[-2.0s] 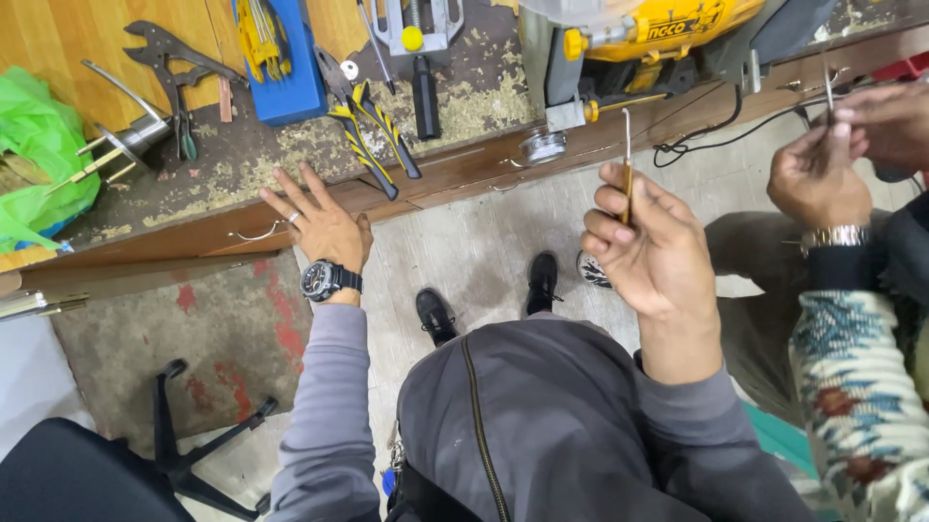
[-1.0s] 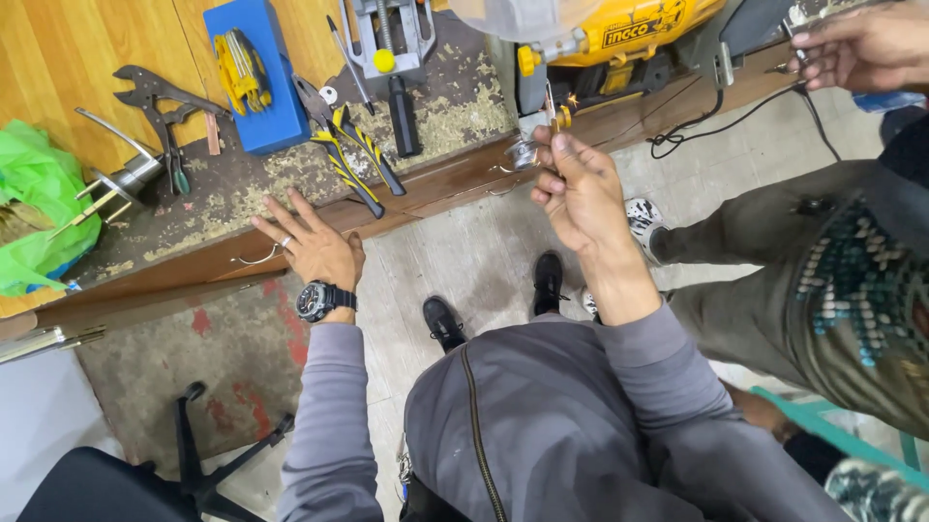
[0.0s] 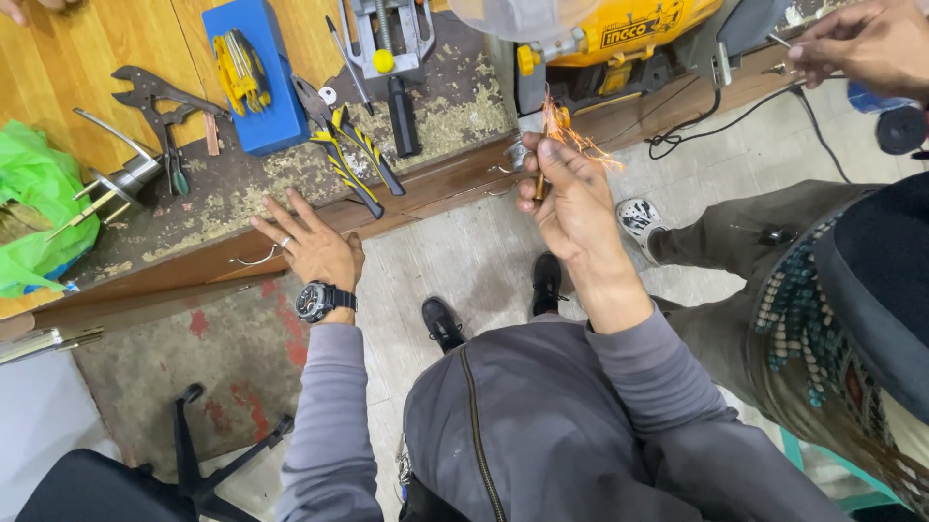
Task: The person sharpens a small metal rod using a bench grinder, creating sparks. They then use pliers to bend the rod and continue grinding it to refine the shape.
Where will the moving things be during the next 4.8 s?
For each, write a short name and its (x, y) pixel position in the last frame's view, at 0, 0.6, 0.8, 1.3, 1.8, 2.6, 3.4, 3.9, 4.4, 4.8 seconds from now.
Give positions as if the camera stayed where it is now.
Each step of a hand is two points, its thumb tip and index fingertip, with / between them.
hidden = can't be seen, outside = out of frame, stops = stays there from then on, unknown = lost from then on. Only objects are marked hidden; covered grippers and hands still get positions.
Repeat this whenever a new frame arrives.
thin metal pick with amber handle: (546, 139) (546, 141) (557, 144) (500, 238) (364, 322) (295, 344) (340, 214) (446, 202) (598, 127) (585, 112)
left hand: (354, 241)/(286, 191) (356, 239)/(287, 191) (356, 241)/(287, 192) (445, 267)/(445, 238) (356, 333)/(356, 302) (292, 341)/(297, 316) (343, 249)/(333, 240) (270, 262)/(234, 246) (313, 245)/(234, 193) (313, 243)/(233, 195)
right hand: (542, 142)/(526, 139) (543, 142)/(526, 140) (558, 149)/(539, 143) (499, 258)/(488, 241) (370, 330)/(352, 321) (294, 361)/(278, 341) (343, 220)/(344, 227) (447, 210)/(439, 198) (605, 141)/(598, 126) (598, 129)/(589, 116)

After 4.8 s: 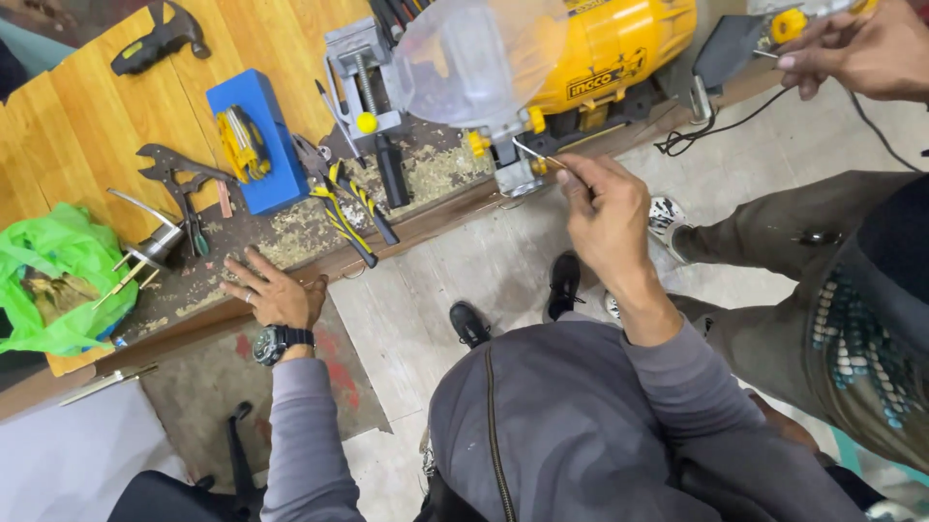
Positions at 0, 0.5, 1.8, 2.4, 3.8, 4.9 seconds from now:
thin metal pick with amber handle: (550, 161) (546, 160) (547, 160) (551, 161) (574, 231) (558, 162)
left hand: (322, 284)/(243, 250) (302, 285)/(245, 246) (303, 281)/(244, 247) (317, 289)/(244, 251) (317, 282)/(241, 252) (319, 280)/(243, 250)
right hand: (564, 176)/(554, 164) (560, 172)/(549, 163) (557, 172)/(546, 163) (561, 178)/(550, 165) (584, 232)/(564, 234) (567, 175)/(554, 161)

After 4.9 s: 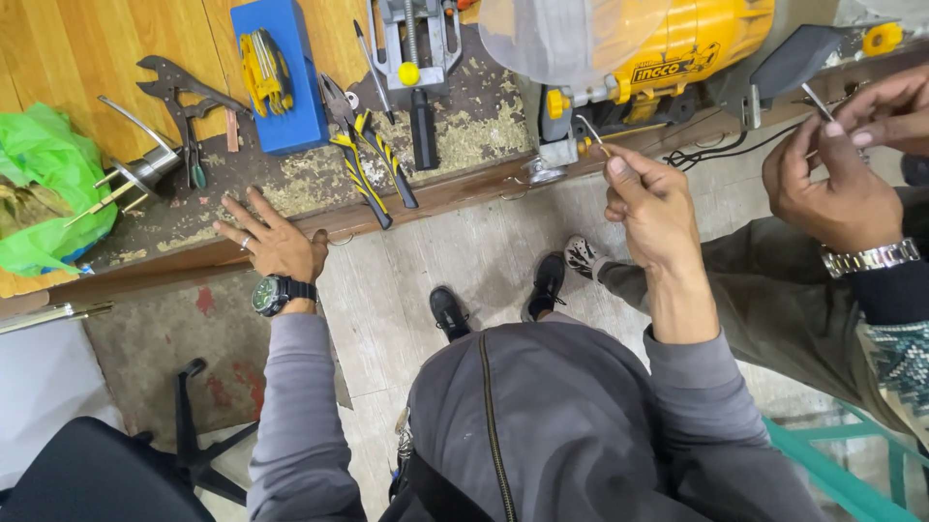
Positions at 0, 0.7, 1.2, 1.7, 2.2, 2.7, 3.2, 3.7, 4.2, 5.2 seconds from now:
thin metal pick with amber handle: (605, 149) (600, 144) (601, 145) (567, 237) (414, 315) (337, 336) (229, 361) (214, 385) (212, 395) (239, 396)
yellow and black pliers: (361, 146) (361, 146) (361, 146) (361, 146) (361, 146) (361, 146) (361, 146) (363, 139) (370, 314) (438, 335)
left hand: (322, 236)/(247, 190) (321, 237)/(247, 191) (320, 236)/(247, 191) (316, 238)/(248, 195) (352, 328)/(357, 313) (314, 357)/(323, 305) (234, 350)/(245, 332) (204, 386)/(237, 376) (205, 398)/(234, 393) (237, 400)/(268, 376)
right hand: (612, 164)/(600, 149) (607, 154)/(596, 139) (610, 157)/(600, 143) (572, 236)/(558, 253) (422, 324)/(407, 331) (361, 331)/(348, 345) (356, 228)/(373, 204) (378, 179)/(403, 164) (420, 379)/(409, 354) (486, 393)/(491, 383)

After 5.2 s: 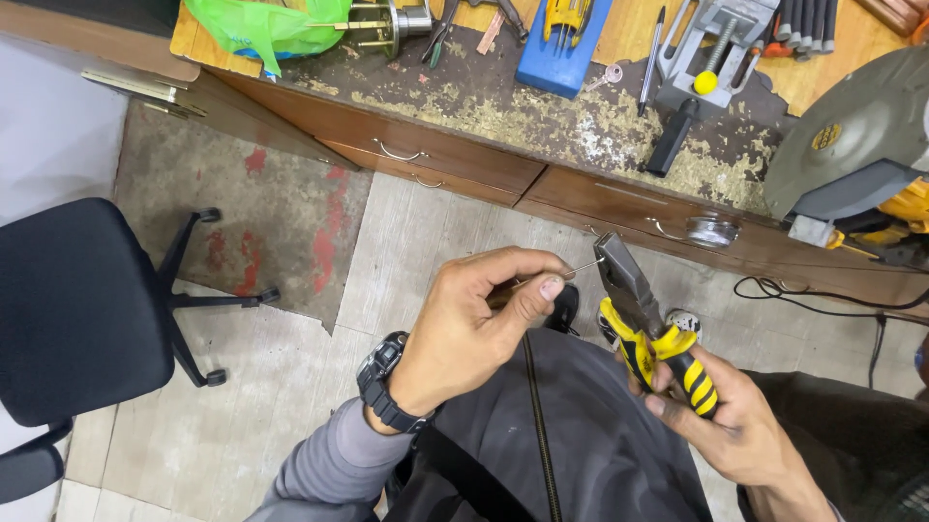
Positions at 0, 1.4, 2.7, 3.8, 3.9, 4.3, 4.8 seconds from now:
thin metal pick with amber handle: (540, 283) (543, 278) (517, 232) (527, 255) (527, 257) (539, 269) (544, 277)
yellow and black pliers: (647, 326) (650, 330) (657, 303) (630, 312) (627, 315) (632, 330) (629, 332)
left hand: (558, 286)/(568, 280) (565, 276)/(567, 289) (525, 235)/(551, 227) (539, 254)/(560, 237) (540, 261)/(560, 242) (557, 269)/(574, 251) (559, 284)/(573, 252)
right hand: (651, 400)/(662, 394) (665, 399)/(673, 405) (654, 372)/(645, 341) (638, 388)/(627, 364) (634, 392)/(626, 373) (631, 396)/(617, 371) (633, 404)/(611, 365)

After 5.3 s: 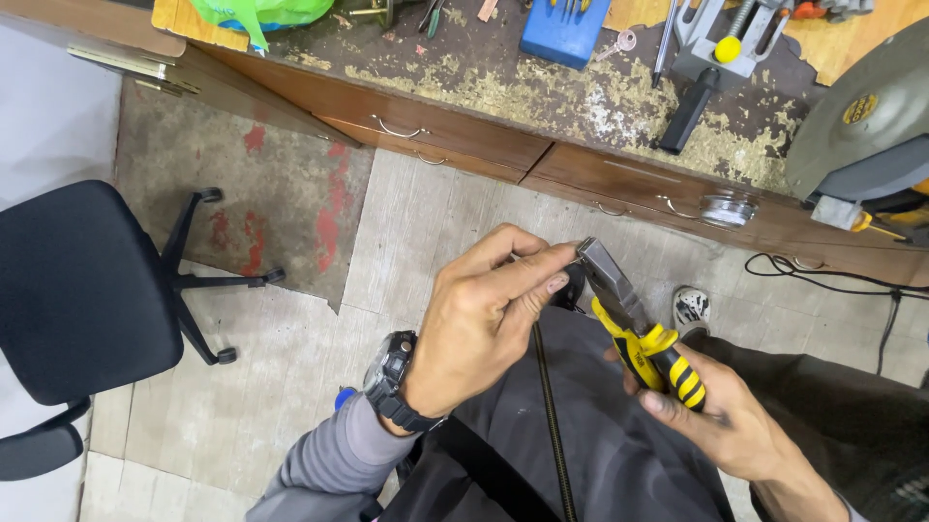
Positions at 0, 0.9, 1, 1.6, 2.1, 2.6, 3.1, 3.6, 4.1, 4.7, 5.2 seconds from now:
thin metal pick with amber handle: (552, 271) (550, 289) (549, 290) (537, 290) (533, 283) (516, 233) (502, 260) (519, 258) (519, 266) (520, 284) (525, 296)
yellow and black pliers: (639, 328) (642, 345) (641, 348) (633, 349) (630, 345) (637, 284) (640, 274) (619, 313) (616, 324) (622, 348) (616, 353)
left hand: (557, 279)/(574, 247) (570, 290)/(582, 266) (572, 293)/(586, 264) (566, 292)/(578, 274) (560, 282)/(571, 277) (533, 231)/(554, 204) (513, 236)/(534, 210) (541, 262)/(554, 243) (542, 270)/(550, 253) (554, 291)/(554, 282) (558, 292)/(553, 287)
right hand: (643, 399)/(617, 359) (638, 404)/(631, 395) (639, 406)/(631, 396) (634, 407)/(626, 404) (632, 411)/(629, 413) (636, 364)/(625, 362) (637, 347)/(628, 342) (630, 388)/(613, 375) (631, 406)/(606, 356) (629, 421)/(615, 400) (620, 430)/(599, 390)

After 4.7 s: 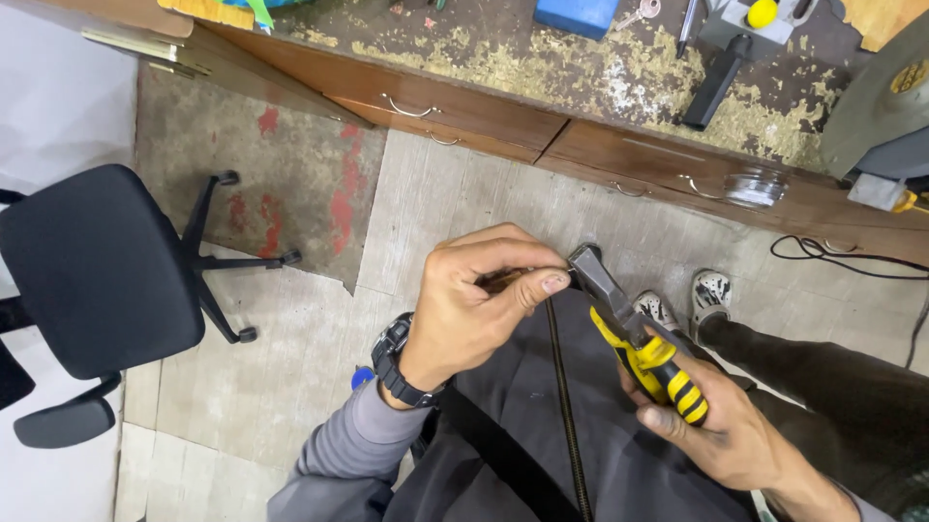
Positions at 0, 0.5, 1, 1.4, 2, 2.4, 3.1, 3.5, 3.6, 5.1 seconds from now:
thin metal pick with amber handle: (528, 273) (534, 284) (519, 295) (517, 296) (520, 274) (520, 270) (505, 258) (507, 269) (507, 272) (504, 238)
yellow and black pliers: (636, 336) (630, 341) (635, 364) (634, 368) (632, 350) (630, 348) (663, 250) (641, 269) (641, 271) (640, 237)
left hand: (564, 280)/(564, 270) (568, 281)/(563, 276) (559, 305)/(594, 271) (555, 305)/(588, 281) (560, 286)/(587, 267) (559, 278)/(586, 264) (512, 226)/(554, 200) (511, 237)/(566, 219) (508, 242)/(567, 224) (516, 236)/(532, 222)
right hand: (642, 412)/(627, 390) (632, 420)/(612, 378) (632, 432)/(618, 386) (631, 435)/(640, 426) (638, 427)/(638, 418) (634, 426)/(632, 418) (655, 330)/(650, 310) (637, 345)/(630, 324) (638, 348)/(626, 322) (633, 313)/(625, 287)

